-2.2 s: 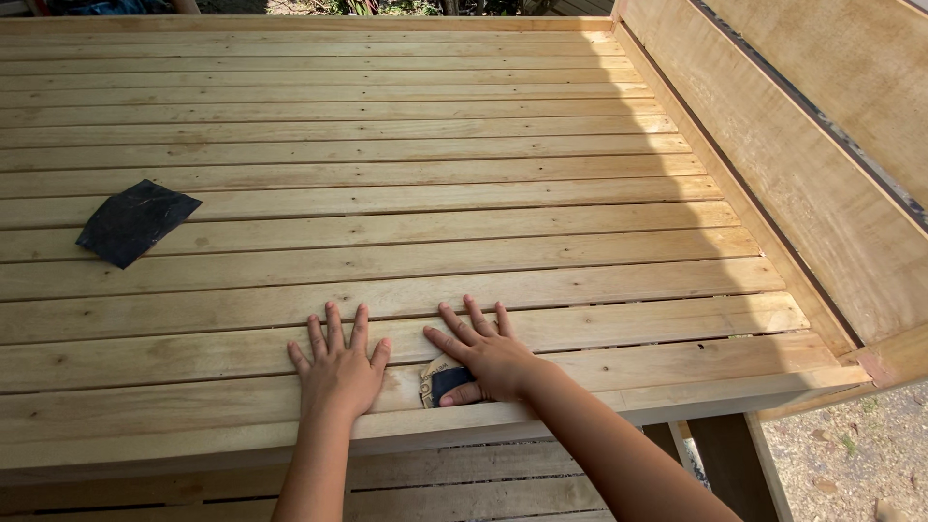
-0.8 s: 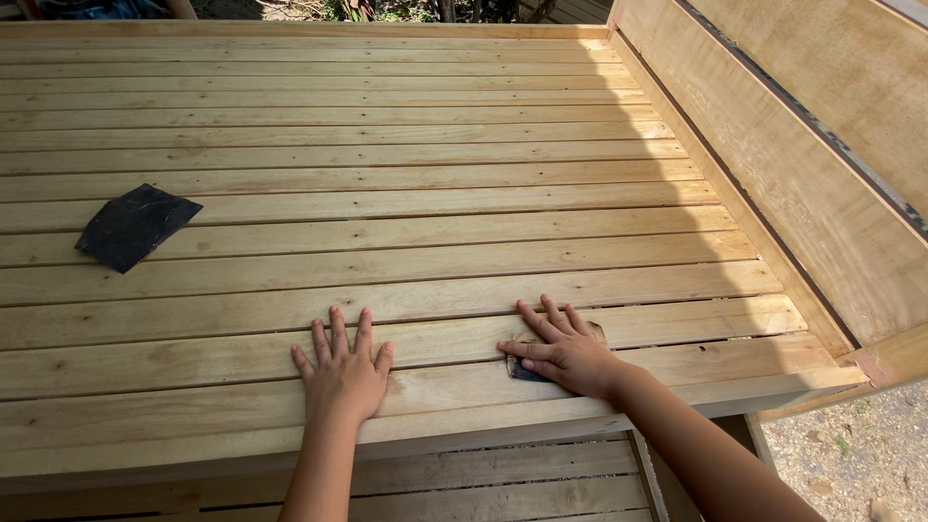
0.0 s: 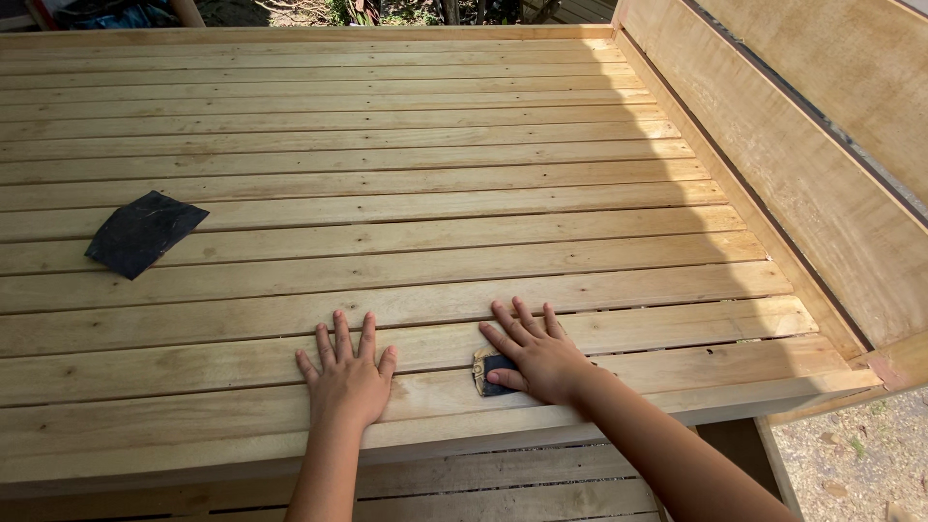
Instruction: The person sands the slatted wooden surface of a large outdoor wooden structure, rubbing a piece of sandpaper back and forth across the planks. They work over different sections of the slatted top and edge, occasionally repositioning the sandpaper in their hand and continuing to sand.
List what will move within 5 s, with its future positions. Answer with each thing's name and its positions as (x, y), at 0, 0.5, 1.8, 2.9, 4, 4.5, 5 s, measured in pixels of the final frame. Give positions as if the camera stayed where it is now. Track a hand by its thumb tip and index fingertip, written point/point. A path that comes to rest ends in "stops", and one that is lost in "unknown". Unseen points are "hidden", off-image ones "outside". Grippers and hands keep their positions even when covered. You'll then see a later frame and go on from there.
folded black and tan sandpaper: (515, 368) (627, 354) (435, 379) (564, 370) (421, 382) (556, 341) (377, 385)
left hand: (393, 346)/(368, 315) (390, 345)/(367, 313) (374, 342)/(361, 313) (307, 350)/(290, 326) (317, 352)/(294, 326) (319, 353)/(295, 324) (327, 352)/(298, 323)
right hand: (490, 375)/(488, 322) (585, 360)/(583, 303) (412, 391)/(406, 337) (530, 397)/(521, 313) (398, 412)/(390, 338) (525, 359)/(525, 298) (345, 402)/(337, 350)

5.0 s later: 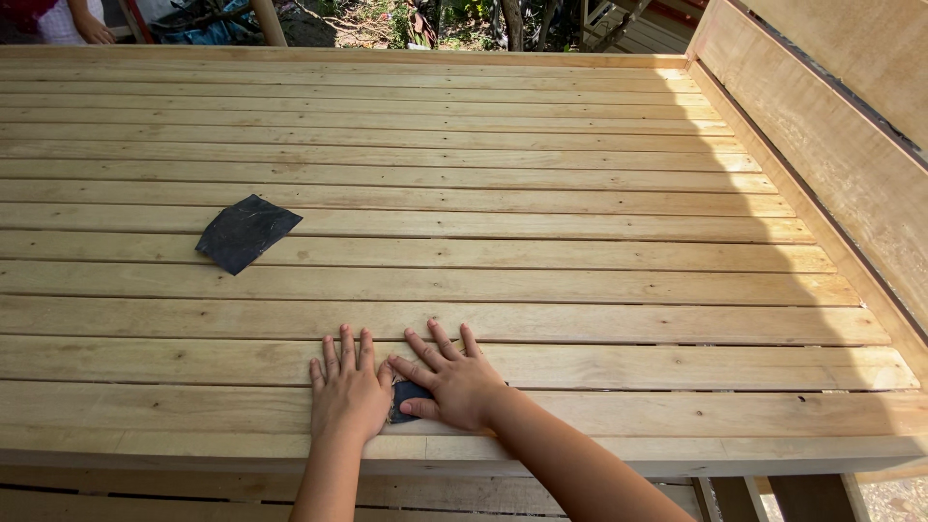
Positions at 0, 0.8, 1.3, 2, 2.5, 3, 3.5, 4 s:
folded black and tan sandpaper: (438, 399) (453, 393) (522, 379) (473, 371) (474, 371) (479, 370) (607, 373) (497, 372)
left hand: (390, 361)/(363, 329) (423, 349)/(406, 319) (425, 349)/(405, 319) (422, 348)/(409, 319) (423, 346)/(412, 316) (425, 346)/(412, 316) (425, 348)/(413, 318) (416, 347)/(398, 317)
right hand: (408, 412)/(399, 359) (421, 412)/(426, 349) (490, 393)/(485, 348) (440, 390)/(432, 335) (440, 391)/(432, 335) (445, 390)/(431, 336) (566, 393)/(551, 333) (462, 393)/(453, 339)

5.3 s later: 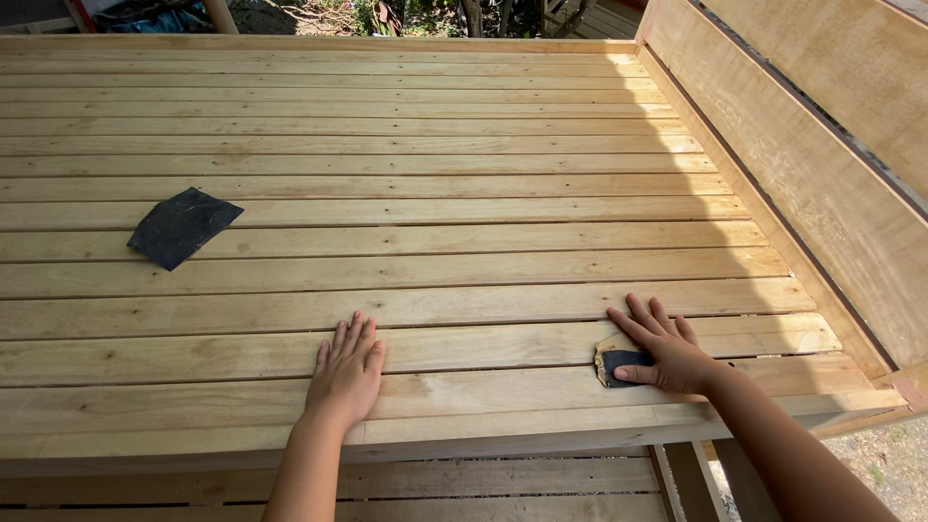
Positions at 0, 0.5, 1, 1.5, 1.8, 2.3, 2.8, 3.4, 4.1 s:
folded black and tan sandpaper: (645, 362) (432, 386) (612, 377) (466, 375) (546, 343) (553, 364) (580, 338) (645, 315) (614, 285)
left hand: (377, 341)/(366, 316) (382, 344)/(369, 317) (388, 343)/(375, 313) (405, 347)/(390, 315) (495, 366)/(485, 327) (535, 385)/(535, 333) (546, 327)/(540, 317) (529, 279)/(523, 254) (526, 286)/(513, 257)
right hand: (601, 373)/(601, 310) (402, 422)/(396, 342) (582, 409)/(574, 326) (436, 387)/(435, 336) (525, 345)/(534, 324) (546, 388)/(546, 337) (590, 384)/(576, 323) (653, 369)/(625, 306) (575, 298)/(585, 263)

